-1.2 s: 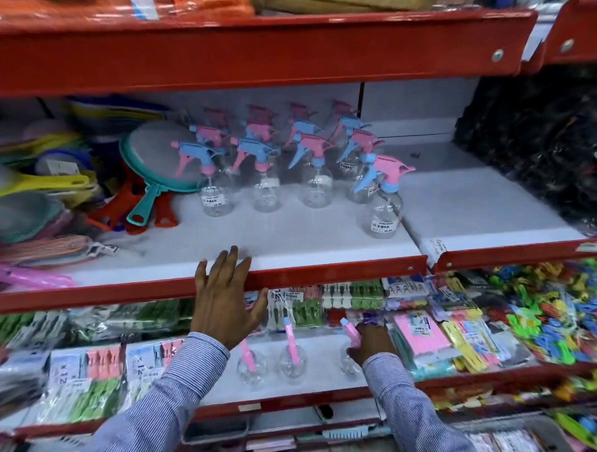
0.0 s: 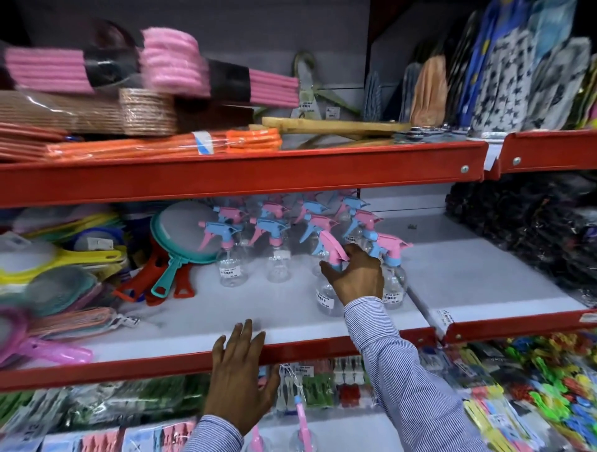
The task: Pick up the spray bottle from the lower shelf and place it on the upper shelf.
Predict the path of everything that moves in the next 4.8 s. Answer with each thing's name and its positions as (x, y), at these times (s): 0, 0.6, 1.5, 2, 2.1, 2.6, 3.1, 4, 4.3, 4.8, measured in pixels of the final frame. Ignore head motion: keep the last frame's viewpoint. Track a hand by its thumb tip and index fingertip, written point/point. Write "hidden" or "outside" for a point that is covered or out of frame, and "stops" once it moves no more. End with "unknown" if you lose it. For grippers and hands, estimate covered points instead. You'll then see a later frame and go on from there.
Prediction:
clear spray bottle with pink head: (304, 432) (304, 432) (300, 441) (295, 341) (282, 302) (273, 288) stops
clear spray bottle with pink head: (257, 441) (257, 441) (257, 441) (257, 441) (257, 441) (257, 441) (257, 441) (251, 451) (225, 394) (216, 292)
left hand: (274, 376)/(261, 345) (274, 374)/(263, 345) (232, 378)/(223, 342) (232, 376)/(225, 345) (231, 378)/(225, 346) (230, 383)/(226, 345) (219, 378)/(213, 339) (182, 384)/(179, 352) (185, 386)/(181, 355) (181, 391)/(180, 355)
right hand: (322, 263)/(337, 255) (327, 263)/(355, 238) (296, 440)/(304, 427) (287, 327)/(308, 319) (276, 288)/(294, 282) (269, 276)/(285, 254) (280, 292)/(298, 266) (242, 444)/(247, 429) (213, 383)/(231, 372) (203, 280)/(220, 264)

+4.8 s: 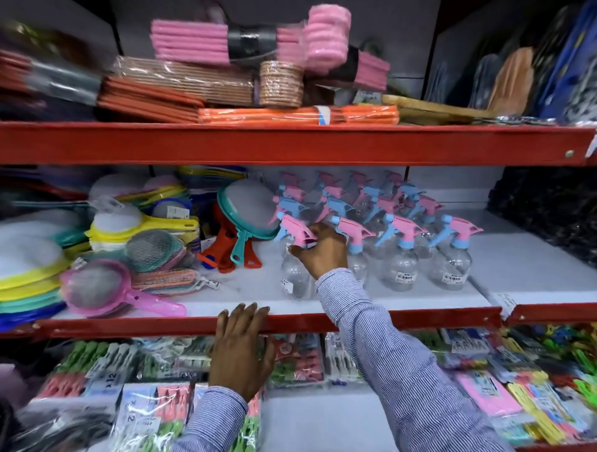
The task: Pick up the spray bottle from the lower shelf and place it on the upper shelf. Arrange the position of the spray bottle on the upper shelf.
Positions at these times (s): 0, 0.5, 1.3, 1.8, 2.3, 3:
left hand: (270, 346)/(265, 316) (271, 343)/(266, 313) (299, 289)/(276, 265) (299, 286)/(284, 265) (329, 290)/(326, 277) (349, 286)/(337, 265)
right hand: (289, 249)/(302, 235) (298, 250)/(315, 225) (312, 287)/(320, 271) (307, 287)/(312, 271) (372, 287)/(378, 276) (363, 282)/(364, 264)

